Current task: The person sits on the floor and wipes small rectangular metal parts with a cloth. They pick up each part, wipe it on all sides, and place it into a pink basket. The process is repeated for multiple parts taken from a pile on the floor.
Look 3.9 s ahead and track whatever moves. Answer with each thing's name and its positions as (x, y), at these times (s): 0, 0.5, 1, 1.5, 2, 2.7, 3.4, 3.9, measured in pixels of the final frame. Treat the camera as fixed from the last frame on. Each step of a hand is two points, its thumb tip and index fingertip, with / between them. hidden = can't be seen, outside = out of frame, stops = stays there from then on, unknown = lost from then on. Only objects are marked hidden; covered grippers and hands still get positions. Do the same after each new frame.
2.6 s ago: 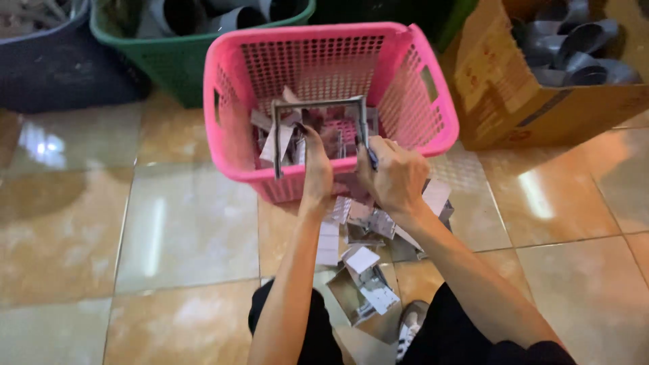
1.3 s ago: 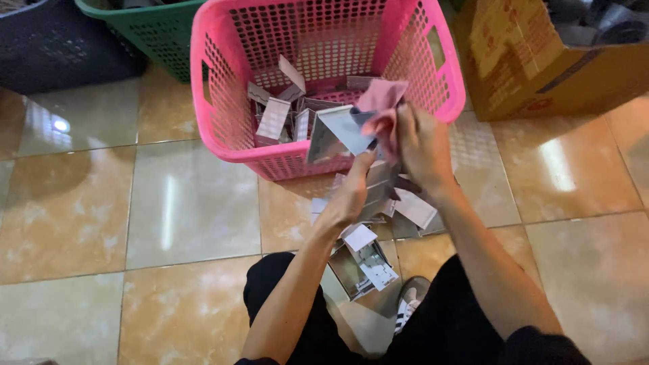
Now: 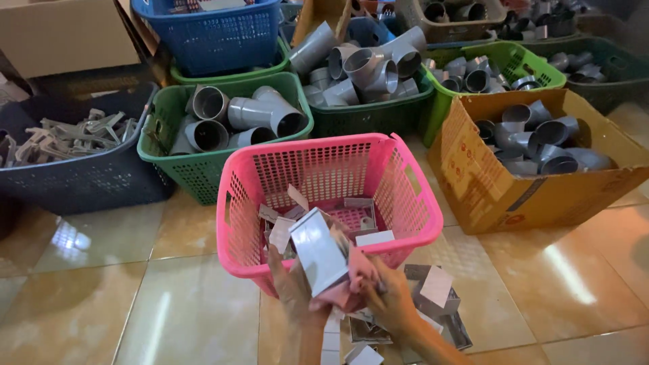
gray U-shaped metal bracket: (318, 251) (319, 235) (373, 240) (363, 231) (329, 248) (310, 246) (337, 258) (340, 219)
pink and blue cloth: (350, 282) (350, 244) (395, 241) (390, 269) (345, 288) (373, 237) (366, 241) (349, 269)
left hand: (271, 250)/(317, 233) (329, 255)/(330, 236) (404, 292)/(400, 266) (368, 269)/(364, 243) (315, 240)/(332, 248) (300, 254)/(312, 246) (381, 293)/(368, 278) (308, 252)/(346, 242)
right hand: (358, 278)/(356, 275) (347, 290)/(354, 251) (399, 238)/(404, 221) (400, 236)/(391, 249) (344, 292)/(364, 283) (397, 239)/(386, 240) (374, 247)/(378, 238) (347, 283)/(359, 269)

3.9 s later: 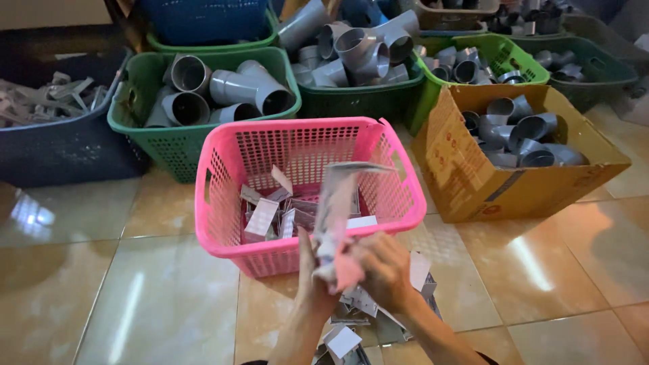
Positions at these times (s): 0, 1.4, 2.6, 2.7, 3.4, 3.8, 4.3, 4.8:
gray U-shaped metal bracket: (333, 203) (329, 208) (324, 227) (321, 223) (360, 247) (351, 267) (309, 242) (318, 267)
pink and blue cloth: (341, 253) (469, 193) (348, 260) (353, 244) (370, 234) (388, 245) (333, 252) (361, 252)
left hand: (298, 234)/(337, 226) (286, 232)/(305, 222) (303, 232)/(312, 215) (306, 233)/(297, 217) (392, 300)/(364, 236) (390, 317)/(376, 253) (301, 239)/(319, 234) (355, 266)/(360, 273)
right hand: (338, 268)/(351, 254) (476, 202)/(470, 198) (353, 245)/(350, 226) (367, 233)/(367, 206) (384, 234)/(376, 214) (387, 226)/(379, 238) (328, 270)/(328, 234) (366, 244)/(366, 219)

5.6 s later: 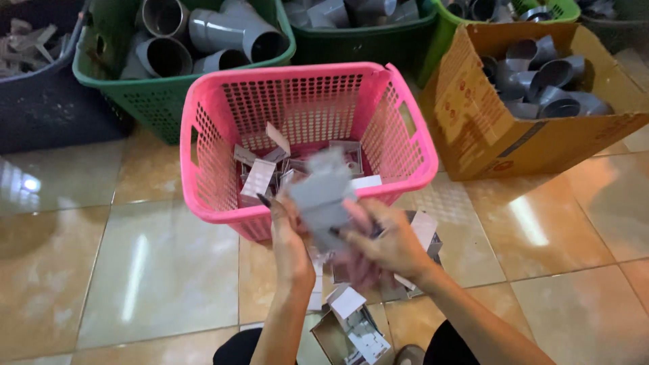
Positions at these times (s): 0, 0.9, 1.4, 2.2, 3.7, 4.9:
gray U-shaped metal bracket: (324, 203) (373, 219) (357, 205) (356, 199) (375, 214) (384, 218)
pink and blue cloth: (360, 248) (344, 214) (340, 198) (354, 205) (365, 219) (377, 189)
left hand: (274, 203)/(285, 189) (333, 215)/(356, 210) (323, 211)/(346, 201) (334, 219)/(342, 198) (354, 217)/(370, 230) (361, 221)/(385, 227)
right hand: (340, 240)/(354, 233) (360, 233)/(358, 207) (353, 233)/(346, 198) (371, 213)/(366, 195) (370, 224)/(369, 203) (406, 186)/(400, 175)

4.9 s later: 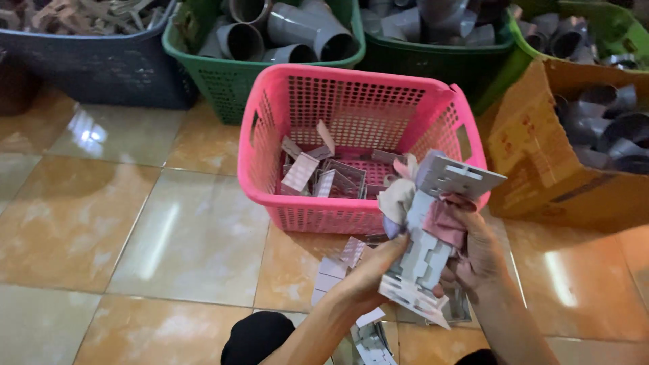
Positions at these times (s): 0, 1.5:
gray U-shaped metal bracket: (428, 238) (356, 228)
pink and blue cloth: (424, 208) (390, 247)
left hand: (405, 235)/(428, 247) (360, 275)/(387, 255)
right hand: (456, 211)/(451, 200) (377, 253)/(395, 218)

